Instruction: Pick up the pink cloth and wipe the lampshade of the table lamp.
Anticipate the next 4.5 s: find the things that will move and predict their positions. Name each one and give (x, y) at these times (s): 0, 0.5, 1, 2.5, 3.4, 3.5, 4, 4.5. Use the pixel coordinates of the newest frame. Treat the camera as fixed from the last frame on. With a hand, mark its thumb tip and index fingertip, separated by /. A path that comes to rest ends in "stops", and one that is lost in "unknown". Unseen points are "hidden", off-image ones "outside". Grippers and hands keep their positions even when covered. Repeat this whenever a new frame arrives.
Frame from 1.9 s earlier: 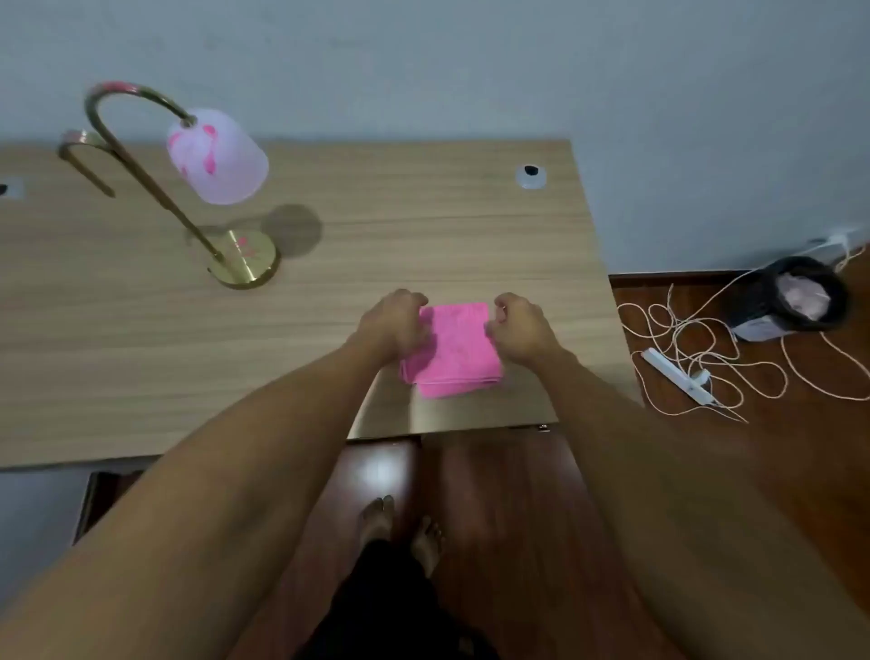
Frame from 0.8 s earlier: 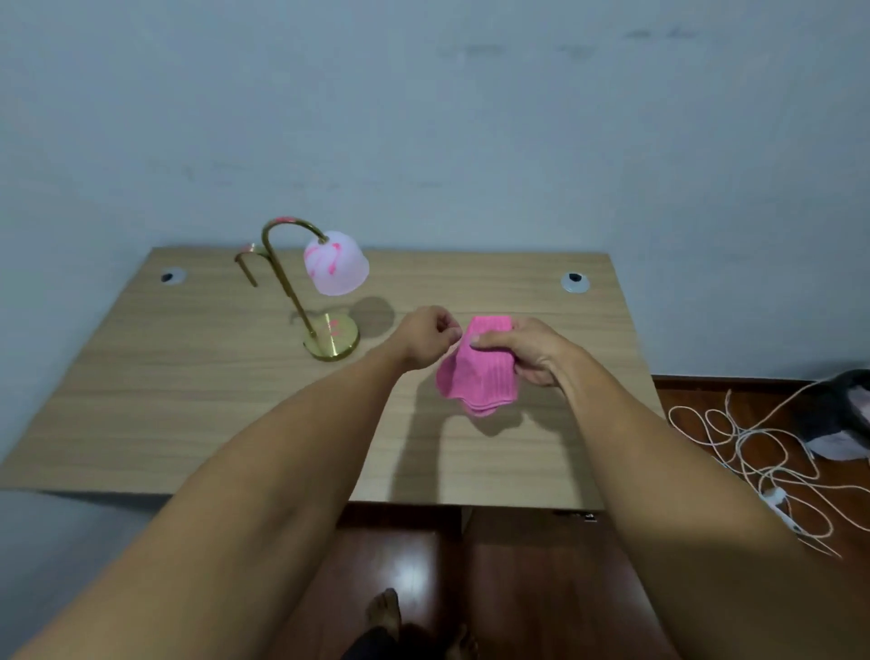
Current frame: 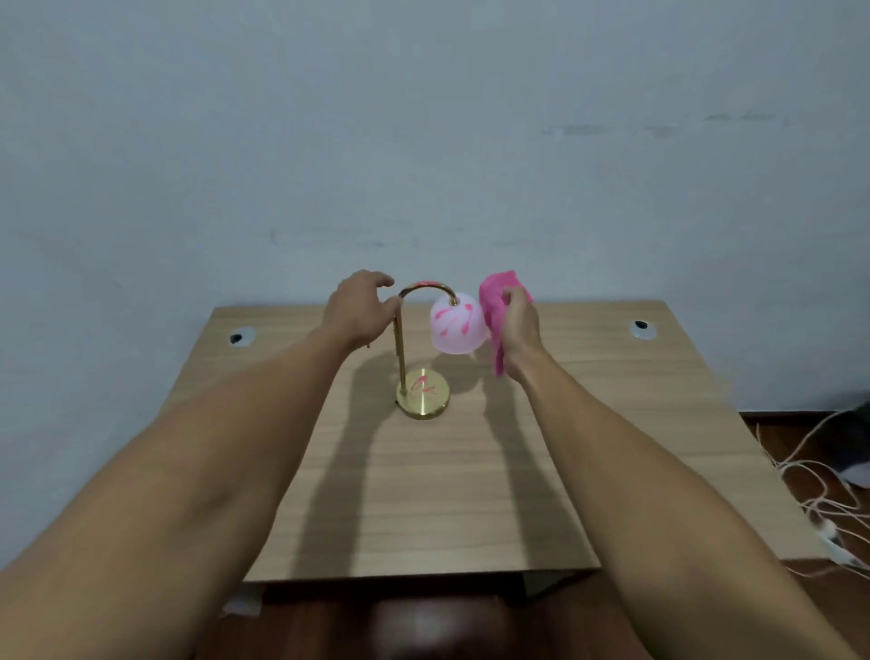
pink cloth: (499, 306) (469, 303) (469, 312) (461, 325) (455, 327) (458, 329) (476, 411) (459, 304)
left hand: (399, 298)/(388, 284) (403, 301)/(401, 310) stops
right hand: (505, 296)/(496, 302) (461, 313)/(477, 292) (451, 339)/(479, 304) (419, 360)/(429, 313) (412, 358)/(421, 318) (418, 363)/(423, 324) (488, 383)/(491, 387) (460, 291)/(450, 273)

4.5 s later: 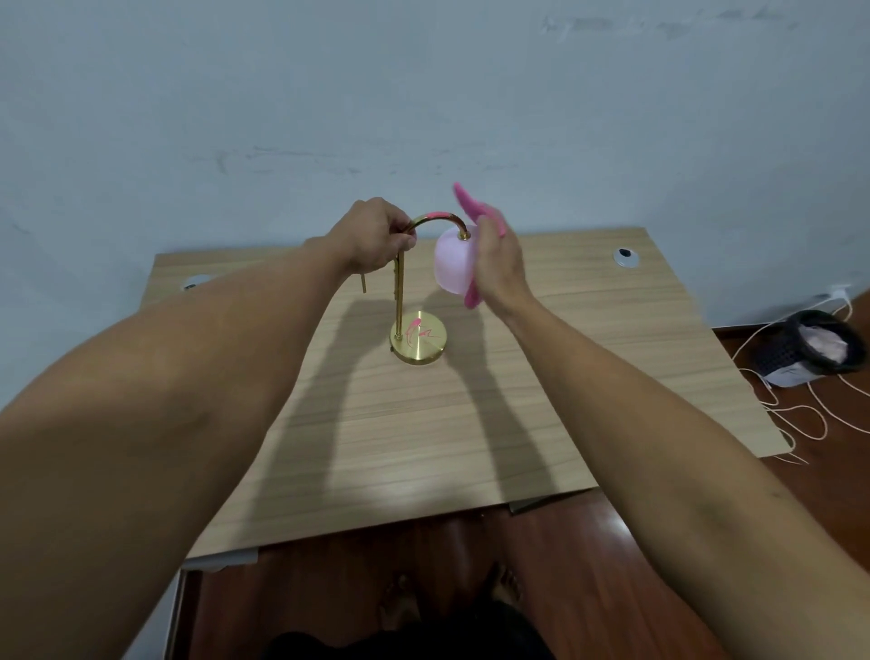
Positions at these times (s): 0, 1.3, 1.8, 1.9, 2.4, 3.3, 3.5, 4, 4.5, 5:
pink cloth: (476, 238) (489, 271) (461, 269) (461, 264) (467, 274) (466, 231) (470, 249) (465, 246) (493, 226) (448, 229)
right hand: (481, 222)/(462, 202) (495, 264)/(488, 223) (431, 325)/(443, 267) (421, 308)/(434, 255) (422, 319)/(426, 272) (461, 248)/(460, 224) (457, 293)/(476, 238) (478, 289)/(478, 249) (508, 208)/(488, 222) (460, 197)/(463, 227)

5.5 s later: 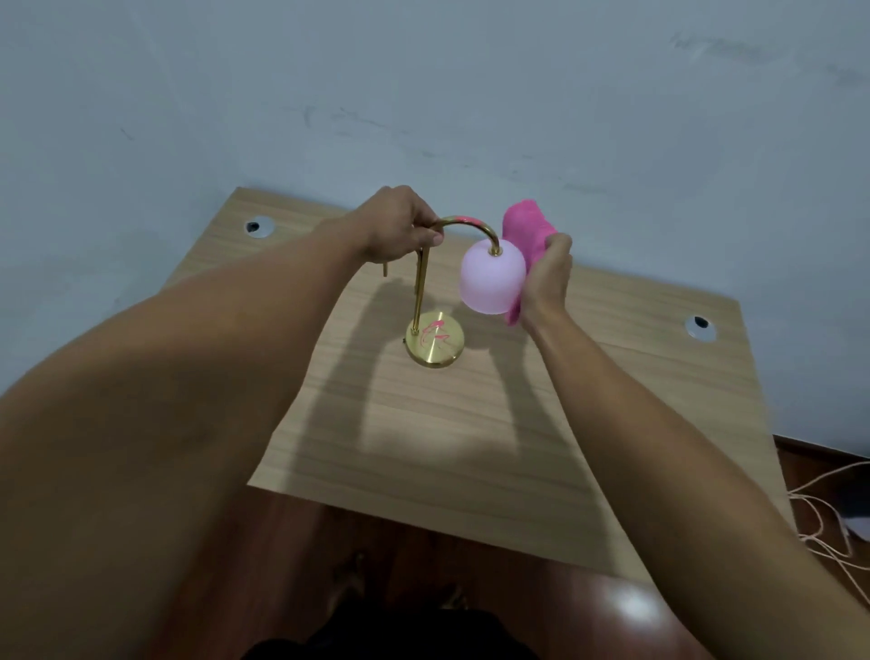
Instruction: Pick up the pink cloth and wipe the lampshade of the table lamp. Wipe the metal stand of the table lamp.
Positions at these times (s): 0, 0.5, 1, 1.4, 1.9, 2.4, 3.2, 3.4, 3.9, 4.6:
pink cloth: (526, 245) (499, 267) (493, 263) (489, 264) (482, 305) (500, 356) (431, 366) (476, 348) (457, 353) (483, 245)
left hand: (435, 238)/(436, 240) (433, 240)/(435, 242) (435, 239)/(436, 240) (435, 240)/(434, 245) (434, 239)/(436, 242) (434, 240)/(437, 246) (436, 240)/(436, 243) (437, 239)/(438, 244) (436, 239)/(437, 245) (416, 250)/(414, 246)
right hand: (544, 236)/(516, 244) (454, 316)/(477, 269) (465, 303)/(485, 252) (452, 305)/(476, 258) (437, 349)/(454, 300) (546, 332)/(527, 330) (476, 329)/(456, 326) (521, 319)/(492, 313) (517, 326)/(487, 311) (430, 246)/(437, 207)

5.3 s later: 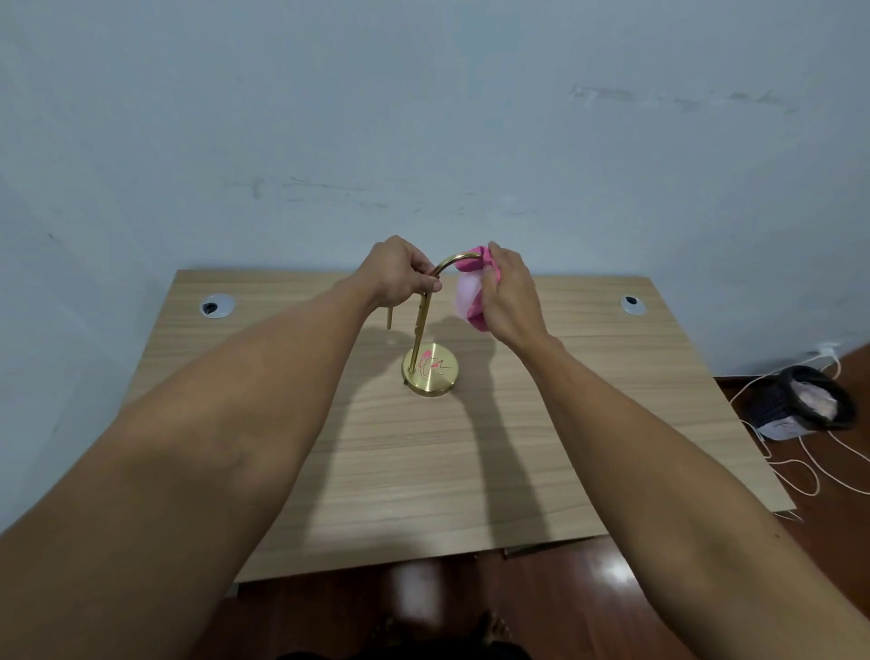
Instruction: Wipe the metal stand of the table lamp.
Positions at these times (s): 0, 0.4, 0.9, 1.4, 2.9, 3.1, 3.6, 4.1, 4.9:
pink cloth: (478, 283) (483, 274) (479, 281) (485, 276) (462, 285) (452, 282) (451, 330) (444, 292) (422, 277)
left hand: (437, 288)/(431, 285) (428, 285)/(427, 287) (435, 290)/(430, 286) (437, 292)/(431, 287) (392, 324)/(392, 328) (392, 322)/(391, 329) (391, 320)/(391, 327) (390, 322)/(392, 327) (385, 332)/(393, 335)
right hand: (493, 267)/(473, 263) (439, 274)/(443, 246) (474, 262)/(468, 249) (456, 271)/(464, 242) (483, 234)/(485, 241) (468, 256)/(461, 258) (477, 306)/(471, 305) (452, 276)/(456, 272) (397, 322)/(396, 279)

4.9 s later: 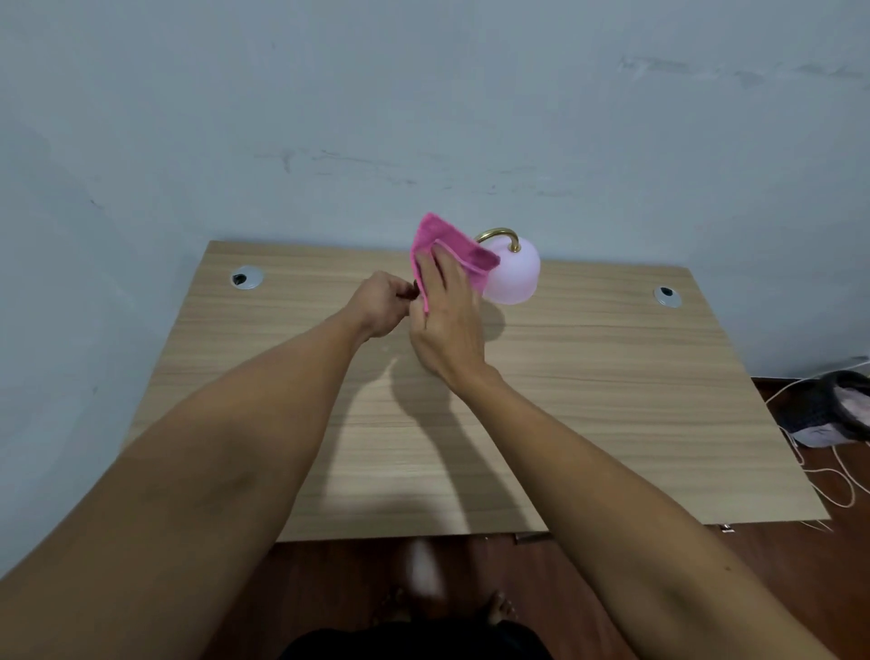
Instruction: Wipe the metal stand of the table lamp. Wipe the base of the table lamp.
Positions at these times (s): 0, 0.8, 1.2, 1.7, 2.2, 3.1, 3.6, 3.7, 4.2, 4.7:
pink cloth: (450, 256) (461, 286) (445, 269) (452, 290) (440, 274) (439, 276) (488, 368) (493, 370) (479, 333) (468, 334)
left hand: (409, 311)/(417, 314) (424, 311)/(422, 311) (413, 315)/(420, 307) (422, 314)/(420, 313) (412, 316)/(423, 310) (423, 313)/(422, 309) (430, 337)/(418, 324) (431, 342)/(418, 329) (436, 350)/(420, 338) (437, 347)/(435, 346)
right hand: (422, 301)/(423, 257) (466, 302)/(455, 280) (439, 312)/(417, 281) (460, 299)/(449, 270) (444, 315)/(421, 288) (452, 309)/(431, 278) (515, 348)/(493, 329) (519, 354)/(498, 338) (490, 310)/(473, 306) (450, 364)/(436, 333)

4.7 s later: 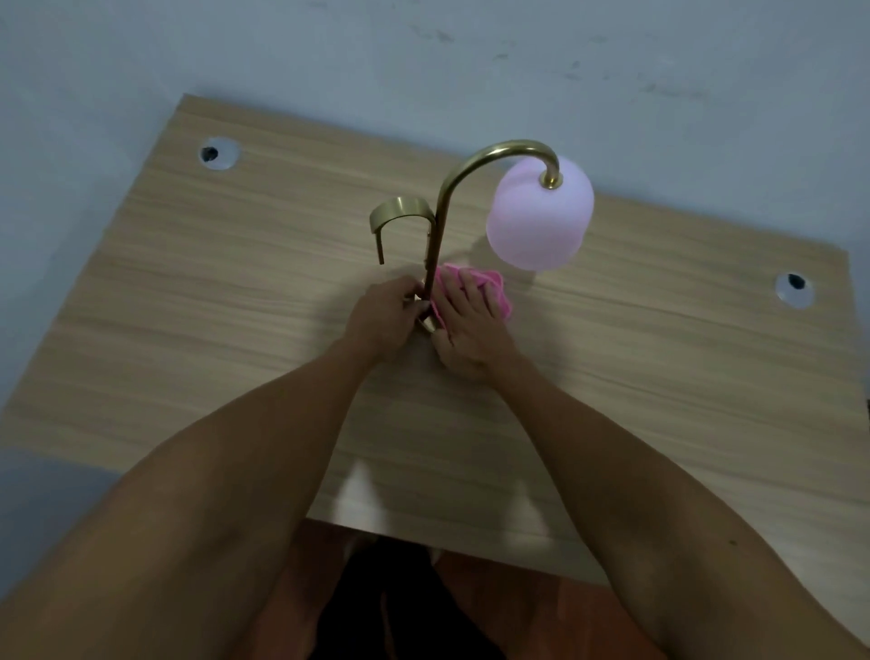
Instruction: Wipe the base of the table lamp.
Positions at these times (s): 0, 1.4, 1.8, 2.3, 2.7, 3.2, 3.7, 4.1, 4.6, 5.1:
pink cloth: (476, 291) (489, 293) (492, 295) (468, 325) (503, 305) (454, 340) (481, 301) (461, 320) (428, 321) (514, 301)
left hand: (426, 302)/(426, 299) (432, 287)/(434, 285) (433, 285)/(434, 285) (432, 286)/(432, 289) (432, 286)/(433, 291) (432, 285)/(431, 288) (438, 278)/(434, 278) (440, 272)/(438, 284) stops
right hand: (438, 328)/(435, 279) (464, 307)/(454, 271) (467, 310)/(454, 274) (457, 344)/(434, 325) (508, 290)/(487, 284) (399, 349)/(422, 308) (501, 288)/(482, 278) (449, 341)/(450, 312) (433, 354)/(419, 324) (517, 298)/(516, 297)

